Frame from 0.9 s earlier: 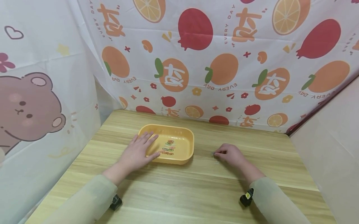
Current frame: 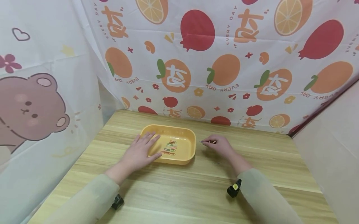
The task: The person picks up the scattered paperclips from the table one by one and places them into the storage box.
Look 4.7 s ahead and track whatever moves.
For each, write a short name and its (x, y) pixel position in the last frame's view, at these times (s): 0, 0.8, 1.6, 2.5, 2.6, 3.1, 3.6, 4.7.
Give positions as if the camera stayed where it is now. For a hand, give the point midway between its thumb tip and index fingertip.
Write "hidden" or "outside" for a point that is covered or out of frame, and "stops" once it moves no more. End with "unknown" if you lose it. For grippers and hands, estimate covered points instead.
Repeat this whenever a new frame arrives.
blue paperclip: (202, 142) (170, 141) hidden (164, 149) stops
right hand: (193, 143) (161, 142) (156, 150) (155, 148) (155, 146) (162, 138) (181, 139) (211, 162)

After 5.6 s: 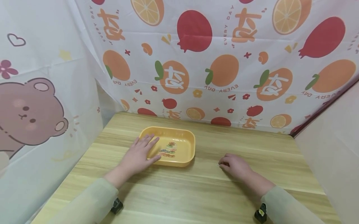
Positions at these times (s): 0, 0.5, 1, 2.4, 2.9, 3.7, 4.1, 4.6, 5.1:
pale paperclip: hidden hidden hidden (220, 166) (220, 165) (220, 162) (218, 157) (208, 149) (188, 141)
right hand: (210, 167) (210, 167) (211, 166) (212, 168) (211, 167) (211, 165) (209, 160) (199, 150) (179, 141)

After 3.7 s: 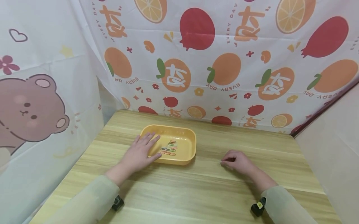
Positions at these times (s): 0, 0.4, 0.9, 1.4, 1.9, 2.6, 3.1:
pale paperclip: (221, 161) (218, 156) (209, 147) (189, 139) (174, 136) hidden hidden
right hand: (212, 163) (210, 158) (200, 149) (180, 139) (165, 137) (160, 146) (157, 148)

